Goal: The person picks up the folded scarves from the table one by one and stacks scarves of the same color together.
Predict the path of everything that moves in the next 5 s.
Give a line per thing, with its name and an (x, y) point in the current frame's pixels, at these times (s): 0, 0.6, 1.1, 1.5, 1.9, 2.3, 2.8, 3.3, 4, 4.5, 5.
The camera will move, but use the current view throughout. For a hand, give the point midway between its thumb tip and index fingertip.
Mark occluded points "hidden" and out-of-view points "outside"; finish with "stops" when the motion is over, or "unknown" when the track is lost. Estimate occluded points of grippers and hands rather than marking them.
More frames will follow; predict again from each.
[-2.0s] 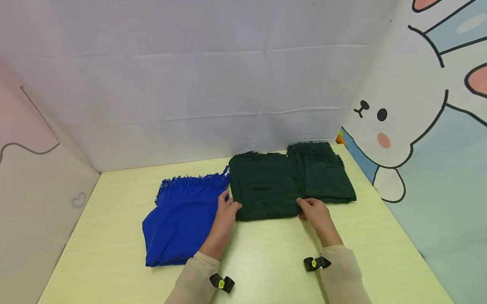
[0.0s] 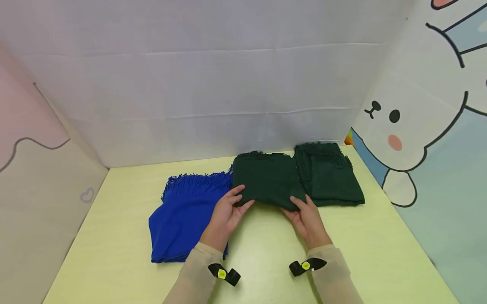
large folded dark green scarf: (268, 180) (269, 189) (272, 201) (273, 205) stops
left hand: (241, 190) (240, 203) (244, 217) (244, 223) (237, 217) (240, 211) (255, 201) (275, 190) (282, 190) (283, 190) (288, 192)
right hand: (296, 193) (297, 201) (300, 213) (300, 216) (311, 215) (318, 209) (329, 203) (350, 204) (358, 194) (347, 187) (345, 179)

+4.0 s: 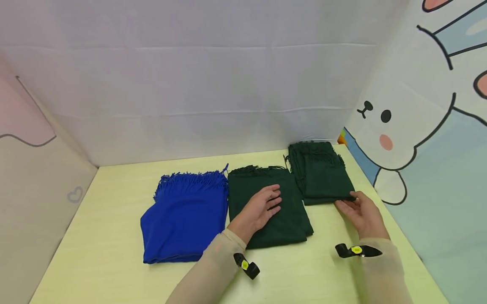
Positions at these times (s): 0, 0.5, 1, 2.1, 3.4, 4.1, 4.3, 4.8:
small folded dark green scarf: (321, 173) (320, 172) (319, 172) (318, 169) (309, 186) (310, 182) (309, 184) (317, 178)
left hand: (277, 189) (277, 189) (282, 191) (289, 196) (294, 189) (291, 181) (290, 178) (294, 168)
right hand: (350, 193) (340, 185) (338, 178) (336, 171) (329, 192) (326, 187) (326, 185) (337, 176)

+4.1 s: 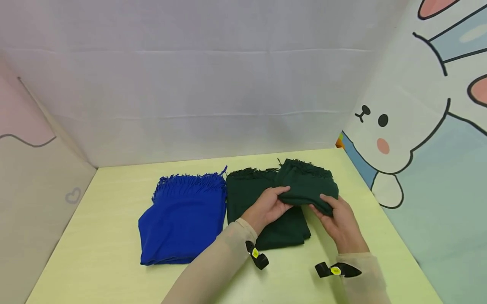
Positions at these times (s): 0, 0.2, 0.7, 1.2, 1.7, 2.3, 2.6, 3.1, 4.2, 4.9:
small folded dark green scarf: (307, 184) (307, 186) (314, 180) (298, 178) (275, 170) (263, 166) (264, 180) (265, 191) (267, 197) (266, 198)
left hand: (290, 184) (288, 180) (292, 170) (270, 168) (252, 161) (242, 160) (243, 175) (243, 195) (250, 211) (249, 213)
right hand: (323, 189) (324, 188) (335, 179) (319, 174) (295, 163) (283, 161) (283, 176) (285, 192) (287, 206) (283, 212)

